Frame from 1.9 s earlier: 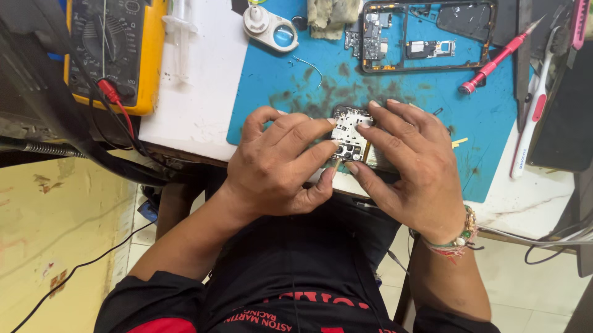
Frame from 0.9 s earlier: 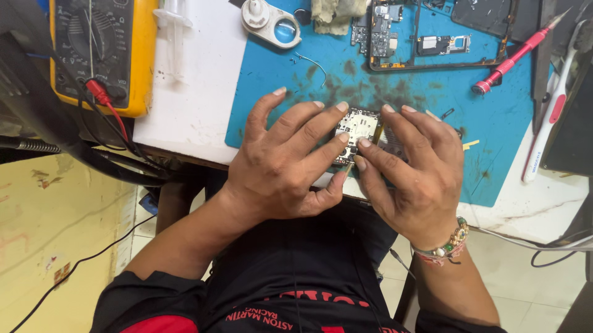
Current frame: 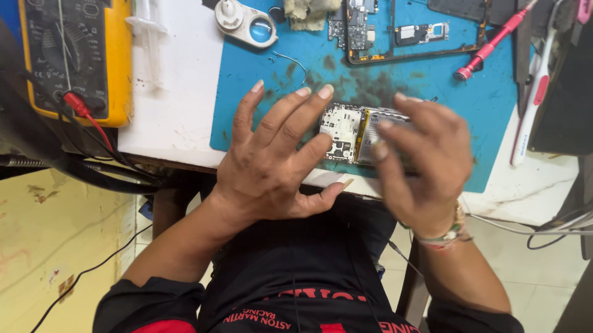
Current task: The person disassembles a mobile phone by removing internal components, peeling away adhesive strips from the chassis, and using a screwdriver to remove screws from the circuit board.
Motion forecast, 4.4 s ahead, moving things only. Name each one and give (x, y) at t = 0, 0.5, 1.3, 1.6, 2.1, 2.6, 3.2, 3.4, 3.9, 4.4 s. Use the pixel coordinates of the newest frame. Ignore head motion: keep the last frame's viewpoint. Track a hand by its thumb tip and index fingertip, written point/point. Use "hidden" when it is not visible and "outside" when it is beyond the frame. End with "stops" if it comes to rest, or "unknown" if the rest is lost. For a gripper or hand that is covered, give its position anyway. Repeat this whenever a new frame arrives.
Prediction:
small black speaker module: (422, 33) (416, 40) (429, 113) (434, 137) (438, 141) (435, 143) (438, 142) (464, 147) (462, 176) (496, 103)
right hand: (379, 141)/(386, 121) (427, 54)/(411, 38) (440, 166)/(449, 151) (428, 162)/(431, 131) (435, 159)/(440, 128) (429, 158)/(443, 129) (428, 156)/(449, 127) (449, 160)/(482, 137) (449, 201)/(456, 209) (487, 152)/(485, 130)

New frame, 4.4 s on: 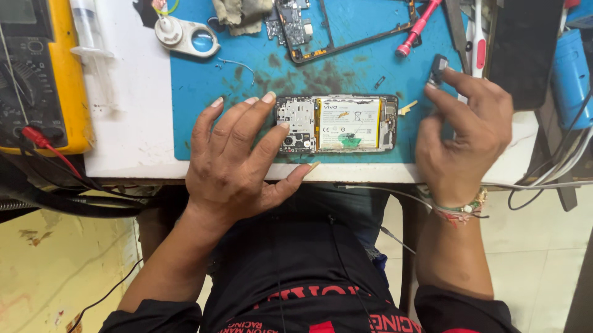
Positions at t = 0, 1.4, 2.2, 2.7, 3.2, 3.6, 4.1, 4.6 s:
silver motherboard cover plate: (296, 124) (295, 129) (204, 94) stops
small black speaker module: (437, 70) (426, 81) stops
white Vivo phone battery: (348, 124) (348, 124) (348, 124) (345, 124) (416, 29) hidden hidden hidden
left hand: (308, 163)/(280, 126) (299, 162)/(276, 77) (214, 128)/(180, 58) (324, 166)/(300, 125) (318, 164)/(298, 129) (318, 170)/(296, 124) (310, 164)/(298, 136) (316, 169)/(299, 127)
right hand: (440, 119)/(431, 98) (338, 176)/(321, 131) (384, 157)/(406, 130) (351, 143)/(359, 141) (446, 54)/(458, 54) (333, 142)/(336, 131) (361, 132)/(360, 125) (339, 158)/(336, 147)

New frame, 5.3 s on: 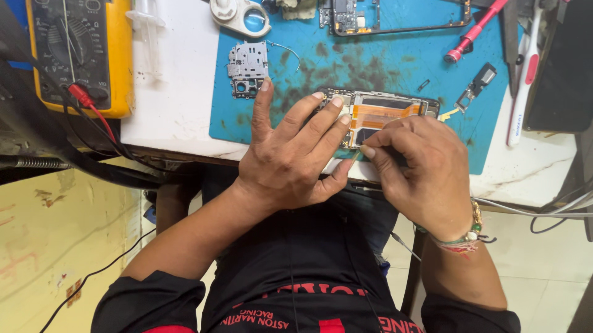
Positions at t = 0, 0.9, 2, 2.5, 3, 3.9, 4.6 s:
opened phone chassis: (378, 120) (371, 113) (366, 124) (378, 123) (356, 108) (366, 111) (363, 110)
clear plastic adhesive film: (383, 120) (361, 119) (368, 127) (368, 127) (368, 127) (368, 127) (365, 117)
left hand: (345, 160)/(342, 118) (346, 155)/(344, 108) (339, 162)/(325, 144) (328, 147)/(331, 116) (359, 190)/(368, 149) (358, 182)/(371, 67) (360, 181)/(372, 71)
right hand: (370, 149)/(376, 145) (349, 132)/(366, 98) (353, 65)/(364, 48) (378, 155)/(425, 111) (415, 157)/(432, 140) (388, 108)/(401, 87) (389, 95)/(403, 112)

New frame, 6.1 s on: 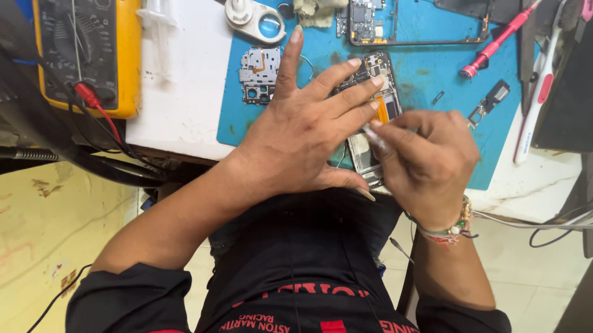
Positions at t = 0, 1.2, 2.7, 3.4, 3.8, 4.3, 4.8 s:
opened phone chassis: (378, 118) (377, 122) (367, 125) (369, 120) (368, 119) stops
clear plastic adhesive film: (375, 137) (380, 180) (548, 69) stops
left hand: (363, 193)/(367, 107) (360, 190)/(370, 106) (367, 193)/(368, 168) (367, 190)/(367, 165) (370, 191)/(366, 166) (369, 192)/(366, 168) (367, 193)/(371, 166)
right hand: (375, 132)/(378, 123) (393, 191)/(378, 189) (416, 178)/(423, 168) (412, 179)/(415, 165) (415, 161)/(434, 156) (413, 176)/(413, 164) (416, 176)/(408, 160)

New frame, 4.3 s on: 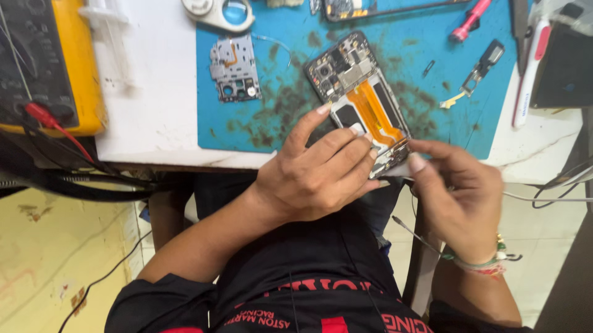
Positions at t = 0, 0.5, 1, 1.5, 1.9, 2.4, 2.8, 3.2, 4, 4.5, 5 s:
opened phone chassis: (361, 102) (358, 105) (360, 101) (359, 101) (361, 102) (359, 101) (360, 102) (360, 101) (360, 101) (362, 101) (362, 115)
left hand: (371, 181)/(365, 157) (369, 183)/(371, 153) (372, 182)/(367, 153) (369, 181)/(364, 153) (371, 182)/(366, 156) (371, 182)/(365, 153) (372, 180)/(365, 153) (371, 179)/(365, 154) (372, 179)/(361, 155) (372, 180)/(366, 153) (387, 182)/(383, 165)
right hand: (417, 158)/(416, 145) (420, 157)/(410, 140) (423, 175)/(414, 149) (424, 162)/(413, 141) (429, 163)/(418, 143) (414, 174)/(410, 146) (429, 166)/(413, 145) (443, 155)/(417, 150) (412, 164)/(391, 145) (428, 149)/(431, 138) (376, 214)/(394, 138)

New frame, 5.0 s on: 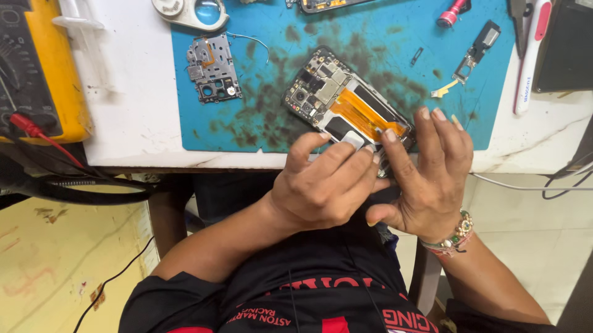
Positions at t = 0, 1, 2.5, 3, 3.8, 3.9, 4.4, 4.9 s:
opened phone chassis: (350, 109) (351, 135) (359, 129) (360, 130) (361, 129) (359, 127) (353, 134) (354, 132)
left hand: (379, 178)/(374, 161) (363, 171)/(353, 105) (372, 167)/(372, 102) (372, 166)/(375, 103) (366, 166)/(375, 106) (368, 163)/(375, 103) (363, 169)/(372, 112) (364, 168)/(375, 108)
right hand: (368, 212)/(387, 132) (399, 124)/(396, 110) (407, 167)/(396, 128) (406, 175)/(399, 129) (523, 95)/(544, 63) (539, 83)/(561, 51) (569, 34)/(582, 23) outside

